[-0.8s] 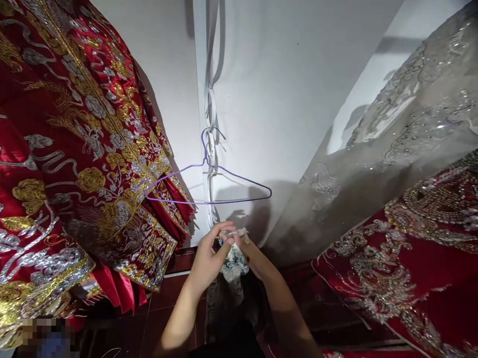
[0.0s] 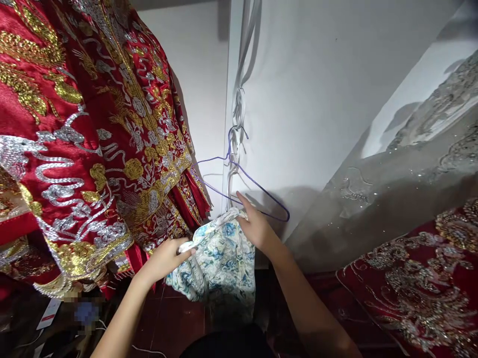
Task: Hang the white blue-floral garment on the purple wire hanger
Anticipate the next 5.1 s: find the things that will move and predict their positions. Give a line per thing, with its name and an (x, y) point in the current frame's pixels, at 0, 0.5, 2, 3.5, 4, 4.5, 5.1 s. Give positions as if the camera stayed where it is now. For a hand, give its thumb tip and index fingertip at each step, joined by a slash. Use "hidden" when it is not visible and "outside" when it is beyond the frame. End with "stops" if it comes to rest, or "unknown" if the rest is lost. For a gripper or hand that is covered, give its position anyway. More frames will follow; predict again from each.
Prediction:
white blue-floral garment: (220, 261) (231, 239) (236, 234) (238, 238) (234, 226) (222, 226) (229, 222)
purple wire hanger: (235, 179) (235, 179) (239, 170) (263, 170) (244, 173) (249, 176) (249, 176)
left hand: (195, 252)/(189, 256) (190, 211)/(186, 213) (195, 178)/(188, 186) unknown
right hand: (238, 217)/(232, 200) (266, 203)/(268, 209) (319, 178)/(293, 181) (330, 189)/(322, 191) (310, 191)/(305, 195) (254, 226)/(249, 237) (232, 246)/(231, 260)

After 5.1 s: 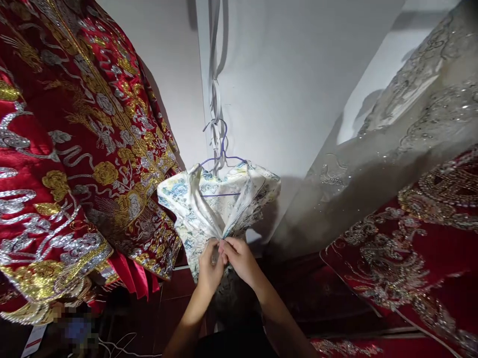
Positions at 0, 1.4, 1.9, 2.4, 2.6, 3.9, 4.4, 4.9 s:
white blue-floral garment: (217, 219) (216, 211) (243, 235) (244, 245) (230, 240) (243, 227) (239, 226) (263, 220)
purple wire hanger: (223, 171) (223, 171) (223, 171) (223, 171) (223, 171) (228, 167) (225, 164) (267, 149)
left hand: (221, 250)/(221, 245) (148, 199)/(148, 198) (223, 215)/(226, 215) unknown
right hand: (221, 243)/(221, 256) (229, 215)/(230, 227) (250, 221)/(242, 230) (248, 201)/(238, 189) (245, 193)/(244, 196) (288, 195)/(286, 200) unknown

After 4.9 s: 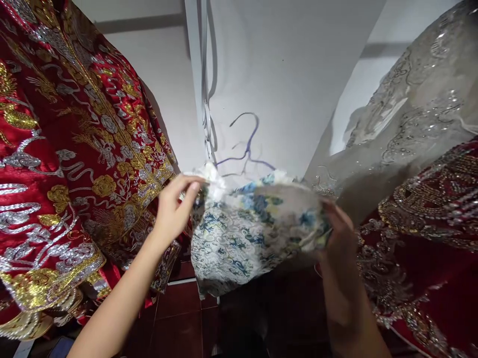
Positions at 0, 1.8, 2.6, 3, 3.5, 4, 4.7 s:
white blue-floral garment: (246, 229) (210, 221) (195, 225) (211, 221) (215, 224) (200, 215) (228, 243)
purple wire hanger: (247, 164) (208, 183) stops
left hand: (200, 184)/(205, 178) (199, 223)/(206, 224) (189, 236)/(195, 232) (213, 252)/(213, 257) (210, 235)/(211, 227) (146, 192)/(150, 194) (220, 232)/(226, 231)

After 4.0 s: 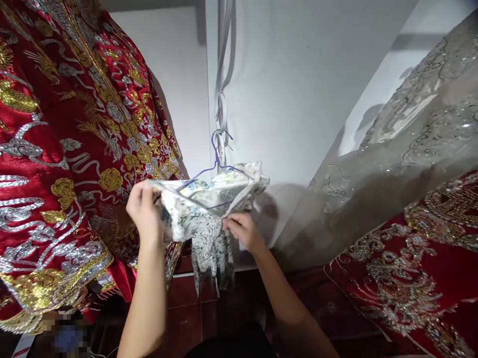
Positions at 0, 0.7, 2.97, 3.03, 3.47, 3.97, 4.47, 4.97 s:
white blue-floral garment: (211, 214) (240, 244) (237, 214) (234, 215) (225, 263) (231, 219) (222, 229) (207, 228)
purple wire hanger: (217, 177) (217, 177) (198, 163) (191, 172) (217, 218) (263, 151) (226, 182) (223, 179)
left hand: (155, 188)/(159, 191) (233, 233)/(238, 231) (189, 171)/(189, 169) (194, 173)/(191, 172) (232, 205)/(237, 206) (180, 201)/(200, 199) (197, 231)/(189, 223) (201, 240)/(203, 234)
right hand: (222, 219)/(223, 230) (229, 247)/(225, 245) (324, 166)/(267, 173) (299, 175)/(256, 191) (227, 232)/(229, 197) (271, 182)/(280, 154) (259, 215)/(264, 187) (219, 240)/(219, 251)

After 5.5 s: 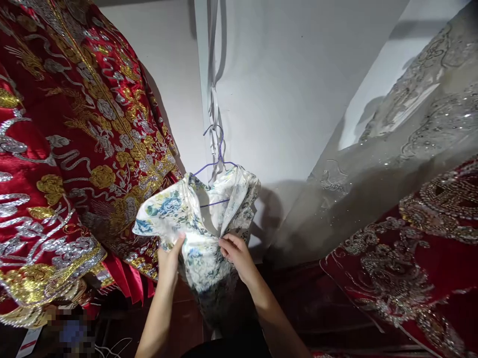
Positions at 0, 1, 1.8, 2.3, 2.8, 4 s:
white blue-floral garment: (208, 237) (218, 214) (213, 213) (227, 224) (225, 254) (212, 238)
left hand: (184, 234)/(176, 230) (230, 243)/(230, 254) (165, 179)/(168, 179) (191, 228)/(192, 234) (227, 226)/(229, 231) (183, 207)/(184, 211)
right hand: (218, 239)/(222, 248) (230, 186)/(228, 198) (221, 206)/(226, 220) (226, 239)/(235, 255) unknown

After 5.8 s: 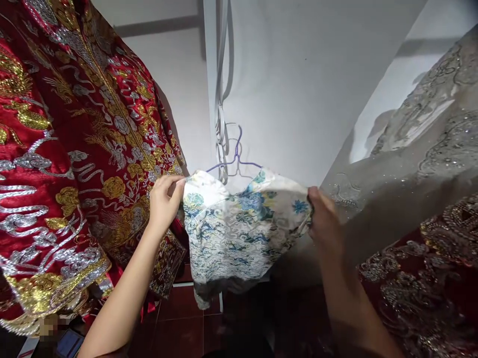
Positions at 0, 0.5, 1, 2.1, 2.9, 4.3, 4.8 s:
white blue-floral garment: (235, 227) (239, 269) (188, 269) (241, 228) (225, 236) (219, 229) (216, 233)
purple wire hanger: (237, 167) (206, 213) (192, 230) (232, 183) (222, 186) stops
left hand: (184, 184)/(186, 182) (210, 206)/(222, 209) (193, 215)/(194, 226) (217, 174)/(219, 169) (226, 250)/(224, 233) (229, 216)/(221, 218) (227, 198)/(215, 195)
right hand: (311, 189)/(304, 199) (278, 253)/(254, 246) (249, 231)/(245, 237) (298, 166)/(293, 175) (288, 199)/(283, 197) (228, 257)/(231, 268) (234, 236)/(231, 229)

